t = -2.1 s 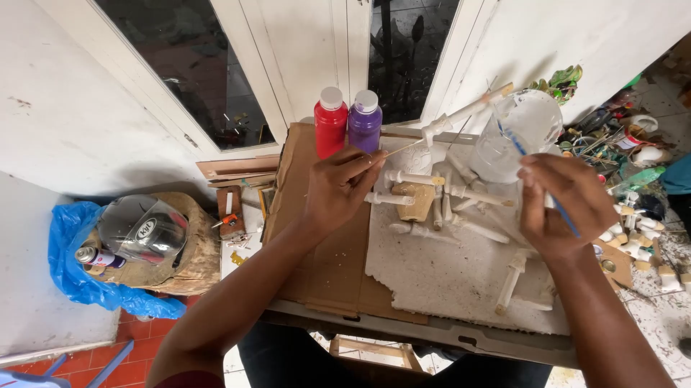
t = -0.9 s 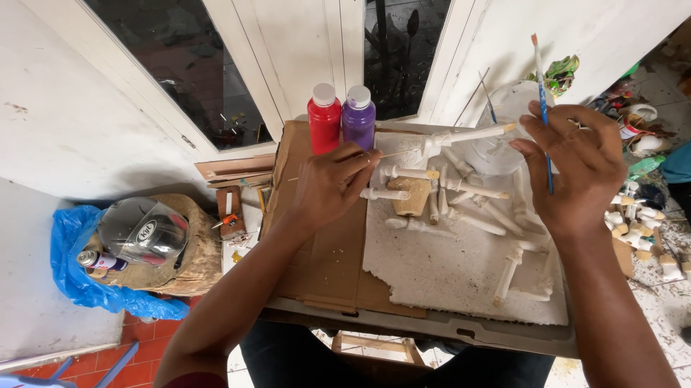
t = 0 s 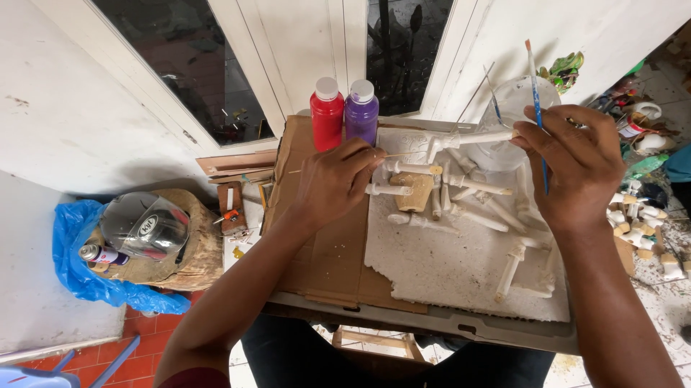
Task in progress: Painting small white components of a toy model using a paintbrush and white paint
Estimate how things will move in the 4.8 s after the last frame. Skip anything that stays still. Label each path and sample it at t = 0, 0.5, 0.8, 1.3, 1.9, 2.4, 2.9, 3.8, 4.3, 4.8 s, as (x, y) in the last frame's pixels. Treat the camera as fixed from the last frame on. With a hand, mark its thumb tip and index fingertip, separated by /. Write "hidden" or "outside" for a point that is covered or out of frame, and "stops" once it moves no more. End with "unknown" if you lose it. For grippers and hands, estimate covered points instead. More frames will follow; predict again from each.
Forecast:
blue-handled paintbrush: (538, 116) (534, 120) (532, 121) (531, 121) (471, 137) (459, 148) (454, 153) (488, 156) (483, 184) (489, 169)
thin wooden skewer: (361, 160) (353, 156) (353, 154) (345, 142) (345, 146) (348, 145) (355, 150) (364, 156) (369, 159) (358, 156)
white bent toy limb with long bare-tipped shaft: (468, 139) (464, 139) (462, 137) (461, 131) (421, 143) (416, 145) (403, 144) hidden hidden hidden
white L-shaped toy limb: (475, 185) (475, 185) (475, 185) (475, 185) (475, 185) (475, 185) (475, 185) (475, 185) (456, 181) (458, 177)
white jointed toy limb with yellowish tip: (412, 168) (412, 168) (412, 168) (412, 168) (412, 168) (410, 164) (400, 160) (381, 133) stops
left hand: (373, 157)/(381, 158) (350, 157)/(369, 156) (359, 151)/(374, 151) (354, 136)/(360, 133) (355, 141)/(361, 136) (359, 142)/(364, 137) (363, 147)/(371, 144) (373, 154)/(379, 150) (377, 158)/(384, 154) (374, 153)/(376, 154)
right hand: (515, 123)/(522, 121) (508, 132)/(517, 127) (507, 129)/(514, 124) (500, 130)/(513, 123) (453, 150)/(461, 143) (453, 161)/(446, 153) (448, 166)/(441, 159) (478, 171)/(477, 169) (478, 192)/(480, 187) (483, 182)/(481, 174)

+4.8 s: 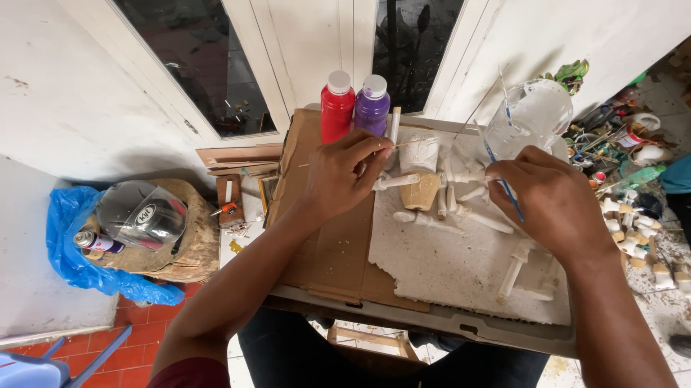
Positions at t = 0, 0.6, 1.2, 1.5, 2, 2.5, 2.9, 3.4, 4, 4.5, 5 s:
blue-handled paintbrush: (499, 170) (526, 146) (519, 148) (518, 149) (516, 149) (516, 147) (508, 148) (510, 152) (511, 145) (623, 133) (574, 124)
white L-shaped toy limb: (469, 177) (476, 150) (470, 152) (470, 151) (471, 152) (471, 151) (467, 154) (472, 158) (475, 148) (484, 125) (479, 121)
left hand: (386, 149)/(388, 150) (378, 149)/(393, 146) (381, 149)/(392, 144) (381, 150)/(393, 146) (380, 149)/(392, 145) (379, 153)/(393, 149) (380, 150)/(392, 148) (384, 153)/(396, 149) (384, 143)/(389, 142) (377, 141)/(385, 136) (382, 141)/(386, 136)
right hand: (492, 183)/(491, 175) (502, 153)/(511, 158) (496, 155)/(503, 161) (498, 155)/(503, 161) (494, 156)/(500, 161) (498, 162)/(504, 161) (500, 163)/(498, 164) (497, 165)/(496, 166) (491, 167)/(497, 159) (612, 127)/(600, 115) (568, 115)/(557, 129)

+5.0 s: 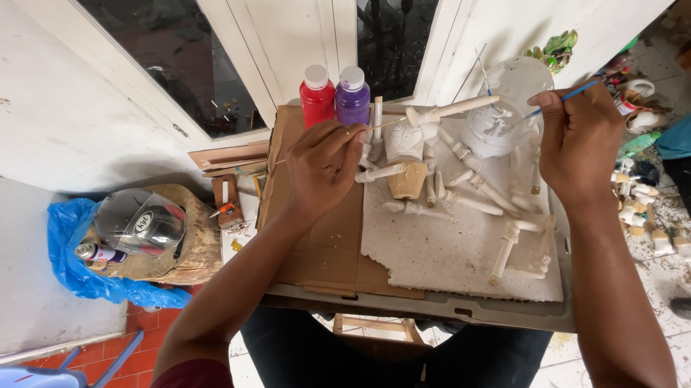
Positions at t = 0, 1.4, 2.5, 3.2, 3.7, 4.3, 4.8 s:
blue-handled paintbrush: (555, 101) (509, 166) (507, 161) (502, 161) (505, 164) (512, 158) (510, 159)
thin wooden skewer: (343, 138) (352, 146) stops
white L-shaped toy limb: (447, 110) (457, 102) (462, 107) (455, 100) (453, 97) (457, 103) (459, 103)
left hand: (360, 134)/(365, 128) (372, 141)/(376, 140) stops
right hand: (548, 93)/(539, 107) (504, 161)/(486, 153) (503, 163)/(487, 150) (502, 164)/(487, 149) (502, 159)/(485, 153) (510, 152)/(493, 144) (510, 158)/(494, 145)

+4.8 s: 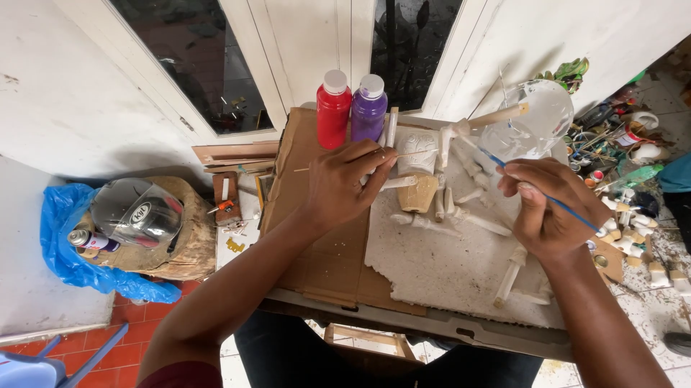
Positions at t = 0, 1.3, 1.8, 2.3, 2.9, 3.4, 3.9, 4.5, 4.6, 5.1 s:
blue-handled paintbrush: (527, 182) (528, 185) (524, 192) (527, 189) (611, 170) (564, 130) (593, 188) (517, 187) (514, 183) (517, 181)
white L-shaped toy limb: (479, 122) (474, 113) (476, 116) (473, 107) (472, 104) (476, 116) (468, 135) (471, 145) stops
left hand: (390, 157)/(394, 156) (388, 154)/(393, 152) (387, 153)/(391, 151) (388, 152)/(390, 151) (384, 150)/(386, 148) (376, 149)/(381, 143) (380, 150)/(381, 145) (386, 155)/(387, 152) stops
right hand: (528, 181)/(511, 167) (527, 181)/(510, 169) (520, 188)/(500, 181) (526, 185)/(504, 175) (609, 161)/(590, 152) (563, 121)/(568, 129) (598, 189)/(578, 168) (517, 188)/(504, 178) (514, 182)/(501, 175) (517, 177)/(505, 171)

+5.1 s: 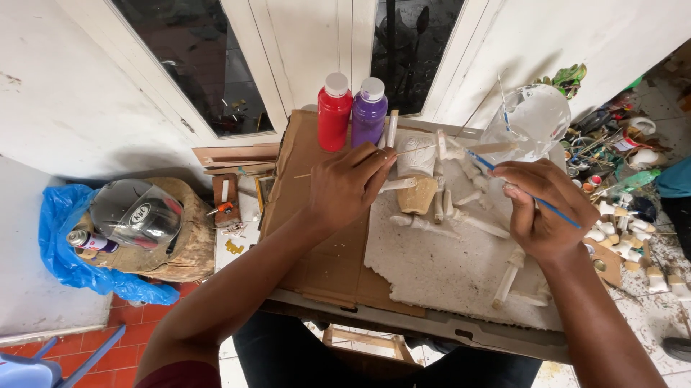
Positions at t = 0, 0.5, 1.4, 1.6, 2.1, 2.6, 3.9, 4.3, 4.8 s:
blue-handled paintbrush: (515, 184) (517, 178) (512, 193) (508, 186) (515, 193) (513, 185) (539, 185) (539, 187) (535, 189)
white L-shaped toy limb: (473, 149) (473, 150) (470, 146) (471, 145) (473, 144) (474, 145) (479, 124) (483, 130) (483, 131)
right hand: (515, 180)/(503, 174) (524, 179)/(508, 170) (509, 191)/(497, 185) (510, 190)/(498, 179) (512, 191)/(501, 184) (514, 184)/(497, 175) (542, 181)/(521, 173) (542, 181)/(520, 176) (534, 184)/(515, 181)

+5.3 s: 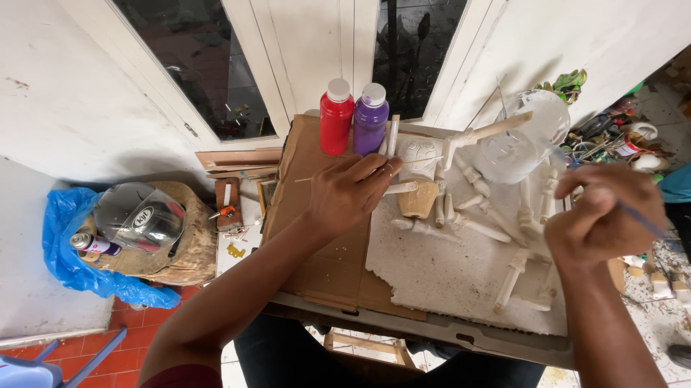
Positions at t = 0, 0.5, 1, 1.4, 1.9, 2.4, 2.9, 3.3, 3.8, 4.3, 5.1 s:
blue-handled paintbrush: (600, 194) (563, 136) (563, 137) (613, 203) (480, 190) (489, 187) (476, 184) (473, 187) (472, 187) (592, 138) (579, 163)
thin wooden skewer: (369, 168) (365, 162) (365, 162) (366, 160) (366, 163) (377, 167) (383, 177) (388, 180) (387, 178) (385, 172) (381, 168)
white L-shaped toy limb: (482, 133) (474, 112) (474, 133) (480, 127) (471, 128) (473, 106) (466, 106) (466, 107) (459, 97) (447, 73) (444, 81)
left hand: (388, 167)/(397, 164) (385, 161)/(390, 155) (385, 160)/(388, 150) (381, 160)/(386, 146) (384, 163)/(388, 149) (386, 168)/(392, 155) (391, 174)/(396, 157) (394, 180)/(397, 162) (393, 178)/(395, 163) (389, 173)/(390, 160) (383, 165)/(387, 158)
right hand: (608, 186)/(581, 172) (560, 127)/(565, 138) (558, 131)/(564, 137) (611, 196)/(584, 189) (478, 199)/(472, 188) (484, 194)/(481, 181) (479, 193)/(469, 183) (475, 194)/(467, 183) (472, 192)/(466, 184) (583, 136)/(579, 132) (584, 163)/(573, 153)

